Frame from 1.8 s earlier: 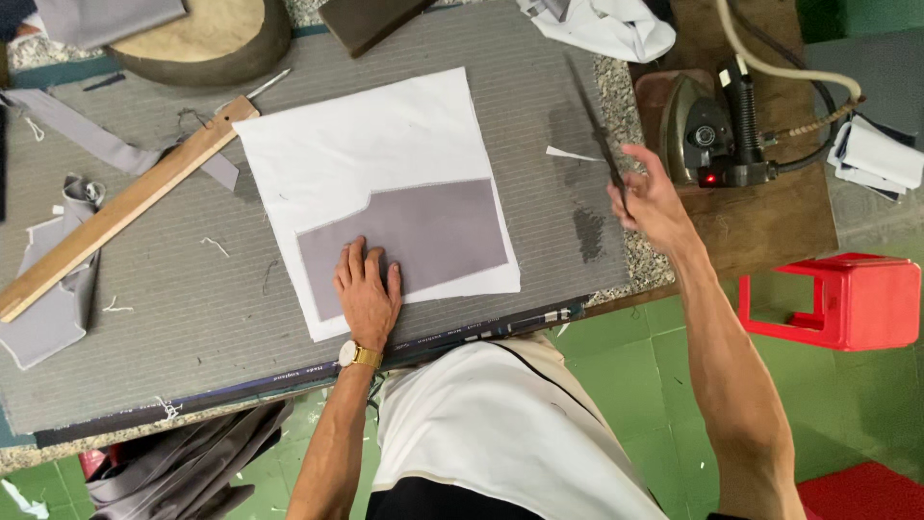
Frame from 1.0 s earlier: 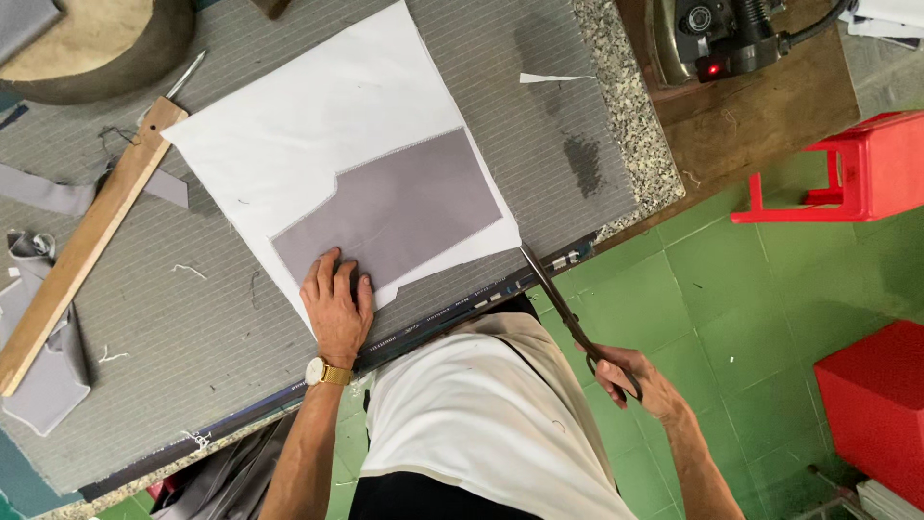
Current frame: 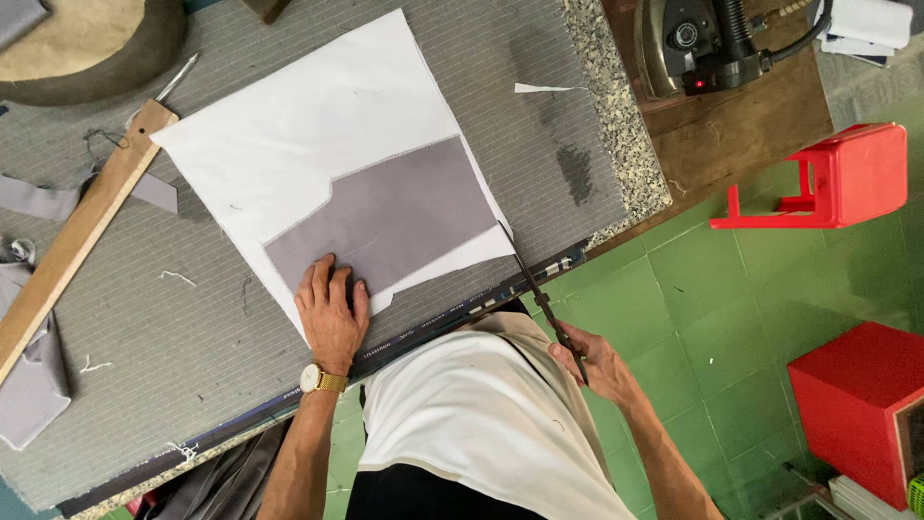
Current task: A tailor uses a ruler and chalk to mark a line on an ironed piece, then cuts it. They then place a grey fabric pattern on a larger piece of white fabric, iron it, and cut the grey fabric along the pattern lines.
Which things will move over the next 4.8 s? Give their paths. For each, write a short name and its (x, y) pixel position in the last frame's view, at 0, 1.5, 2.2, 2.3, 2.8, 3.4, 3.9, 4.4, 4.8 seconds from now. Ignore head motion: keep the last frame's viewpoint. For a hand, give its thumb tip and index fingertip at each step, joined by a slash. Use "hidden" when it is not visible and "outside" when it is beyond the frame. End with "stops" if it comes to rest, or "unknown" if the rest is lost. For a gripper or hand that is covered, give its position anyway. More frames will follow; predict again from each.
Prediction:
large dark tailor's scissors: (543, 300) (515, 260) (503, 238) (501, 237) (490, 220) (484, 207) (569, 238) (690, 292) (690, 242)
thin white fabric strip: hidden hidden (509, 238) (509, 238) (509, 238) (509, 238) (509, 238) (783, 320) hidden
small triangular white scrap: (536, 88) (536, 88) (536, 88) (536, 88) (536, 88) (536, 88) (536, 88) (536, 88) (576, 110)
left hand: (360, 280)/(348, 270) (357, 282)/(345, 271) (359, 283)/(347, 270) (359, 282)/(347, 271) (360, 282)/(347, 271) (361, 282)/(348, 270) (417, 274)/(406, 251) (623, 241)/(627, 224) (613, 151)/(618, 136)
right hand: (552, 348)/(555, 323) (513, 300)/(512, 295) (499, 275)/(498, 279) (498, 280)/(500, 280) (485, 256)/(491, 267) (474, 240)/(485, 259) (555, 269)/(549, 281) (670, 338)/(655, 313) (687, 301)/(682, 265)

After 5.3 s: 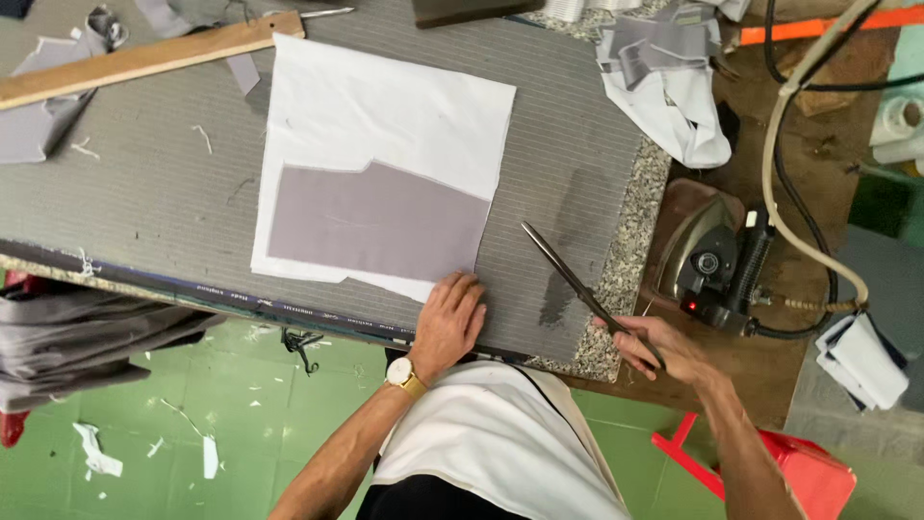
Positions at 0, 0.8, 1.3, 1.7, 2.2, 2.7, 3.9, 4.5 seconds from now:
large dark tailor's scissors: (589, 298) (561, 227) (556, 220) (555, 220) (547, 217) (531, 210) (488, 192) (479, 187)
left hand: (484, 305)/(484, 286) (460, 291)/(457, 279) stops
right hand: (614, 337)/(600, 336) (592, 255)/(586, 241) (585, 246)/(578, 232) (582, 248)/(579, 236) (571, 244)/(573, 235) (557, 238)/(558, 227) (512, 219)/(519, 216) (503, 213)/(510, 210)

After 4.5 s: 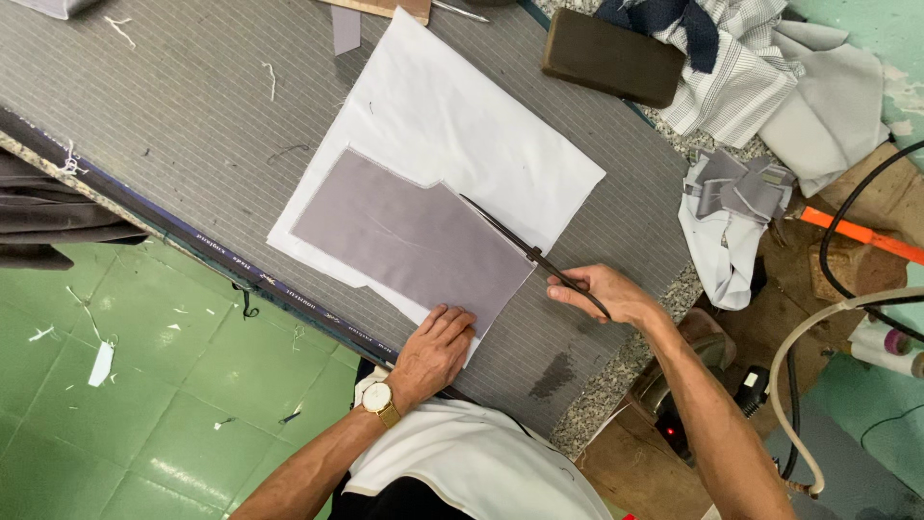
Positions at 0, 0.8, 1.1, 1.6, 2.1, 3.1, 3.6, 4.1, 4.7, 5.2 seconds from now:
large dark tailor's scissors: (536, 256) (515, 241) (526, 228) (531, 173) (528, 155) (516, 203) (495, 217) (501, 210) (496, 215) (464, 203)
right hand: (552, 295)/(554, 287) (530, 282)/(532, 279) (544, 257)/(549, 266) (564, 211)/(561, 180) (570, 182)/(570, 152) (541, 238)/(543, 221) (512, 255)/(516, 244) (521, 246)/(529, 232) (513, 256)/(523, 247) (481, 240)/(494, 234)

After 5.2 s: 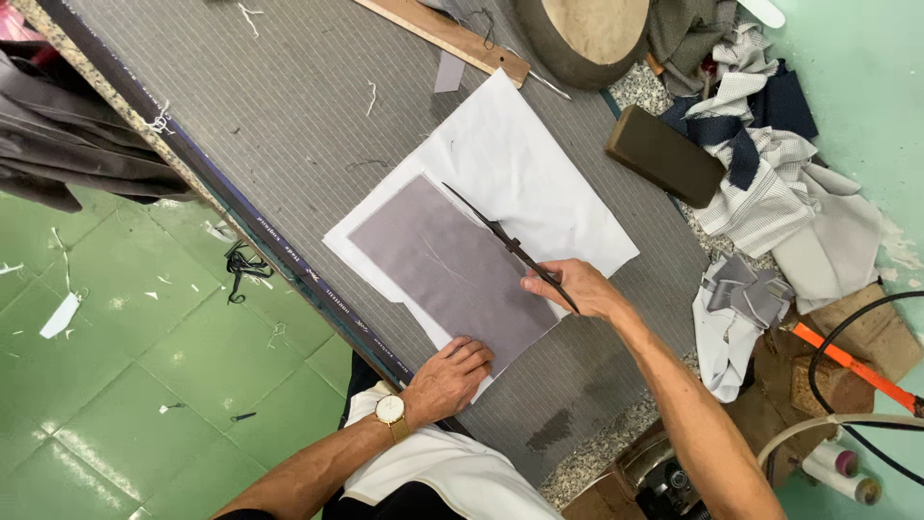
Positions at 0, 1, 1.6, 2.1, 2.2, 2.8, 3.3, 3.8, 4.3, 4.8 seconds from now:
large dark tailor's scissors: (514, 247) (478, 216) (589, 344) (596, 382) (597, 381) (600, 390) (601, 382) (601, 383) (508, 379) (279, 357)
large white fabric piece: (530, 179) (530, 179) (524, 193) (544, 238) (535, 229) (664, 144) (658, 36) (658, 36) hidden hidden
left hand: (484, 376)/(491, 369) (487, 377)/(489, 375) (452, 147)/(438, 120) (565, 211)/(542, 182) (548, 225)/(532, 205) (746, 144)/(745, 160) (594, 213)/(613, 197) (432, 345)/(441, 332) (296, 257)/(298, 241) (297, 234)/(305, 232)
right hand: (524, 284)/(533, 281) (480, 247)/(500, 266) (574, 384)/(569, 370) (582, 414)/(567, 394) (581, 413)/(567, 393) (587, 419)/(572, 398) (582, 413)/(572, 398) (579, 406)/(581, 384) (477, 425)/(494, 397) (251, 405)/(258, 372)

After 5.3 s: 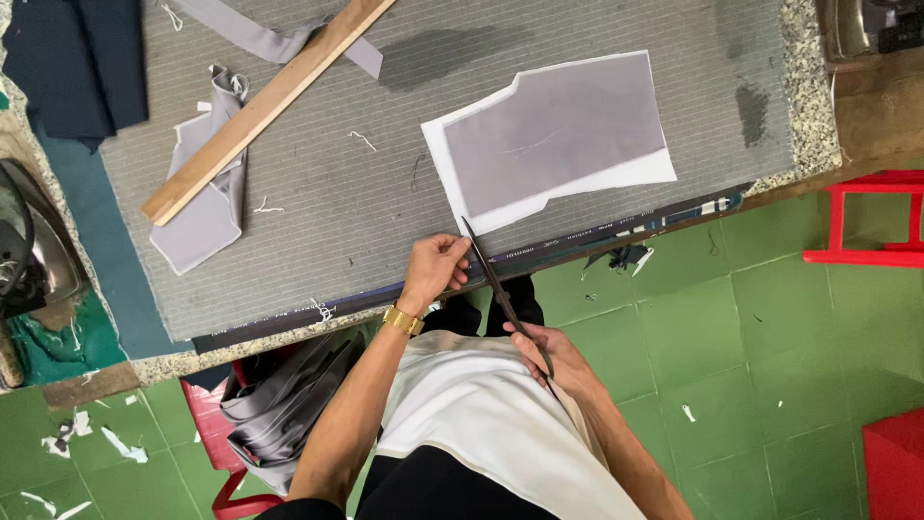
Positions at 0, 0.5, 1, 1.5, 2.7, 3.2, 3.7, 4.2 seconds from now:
large dark tailor's scissors: (502, 298) (495, 292) (495, 291) (482, 263) (470, 229) (465, 211) (531, 201) (740, 120)
short white fabric strip: hidden hidden hidden hidden (444, 180) (444, 180) (399, 234) (413, 333)
left hand: (468, 240)/(469, 248) (465, 233)/(469, 241) (465, 233)/(468, 241) (464, 235)/(467, 241) (460, 237)/(461, 243) (459, 240)/(459, 244) (364, 293)/(370, 290) (579, 235)/(572, 231)
right hand: (516, 337)/(505, 329) (502, 329)/(494, 324) (501, 322)/(493, 321) (490, 293)/(481, 298) (471, 251)/(465, 264) (467, 233)/(463, 255) (549, 235)/(541, 241) (801, 155)/(765, 140)

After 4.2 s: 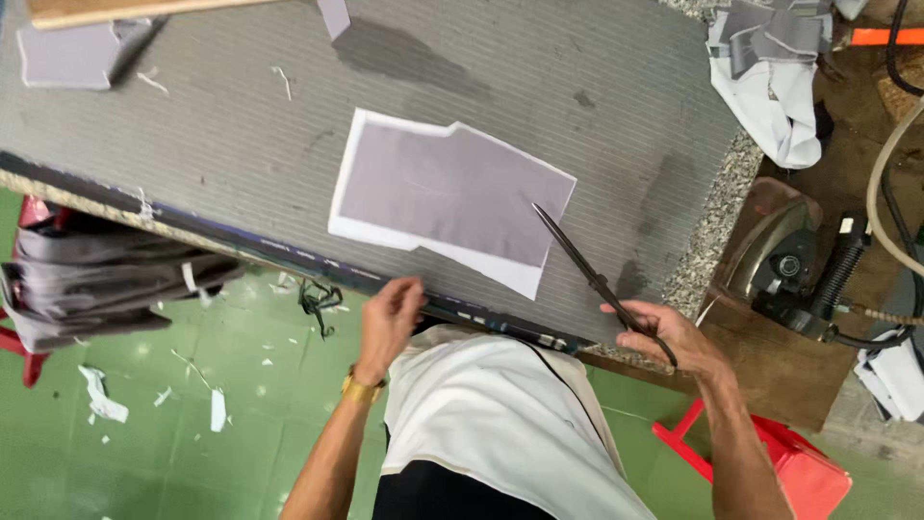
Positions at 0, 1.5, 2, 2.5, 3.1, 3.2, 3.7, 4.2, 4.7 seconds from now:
large dark tailor's scissors: (599, 283) (595, 288) (570, 281) (545, 273) (510, 266) (499, 263) (484, 257) (451, 254) (419, 247)
left hand: (419, 290)/(421, 283) (530, 283)/(532, 292) (529, 286)/(531, 295) (528, 289)/(531, 296) stops
right hand: (619, 343)/(608, 312) (629, 321)/(615, 304) (607, 308)/(598, 299) (577, 294)/(576, 296) (535, 276)/(551, 292) (522, 272)/(545, 287) (507, 268)/(528, 281) (476, 264)/(503, 276) (443, 256)/(473, 267)

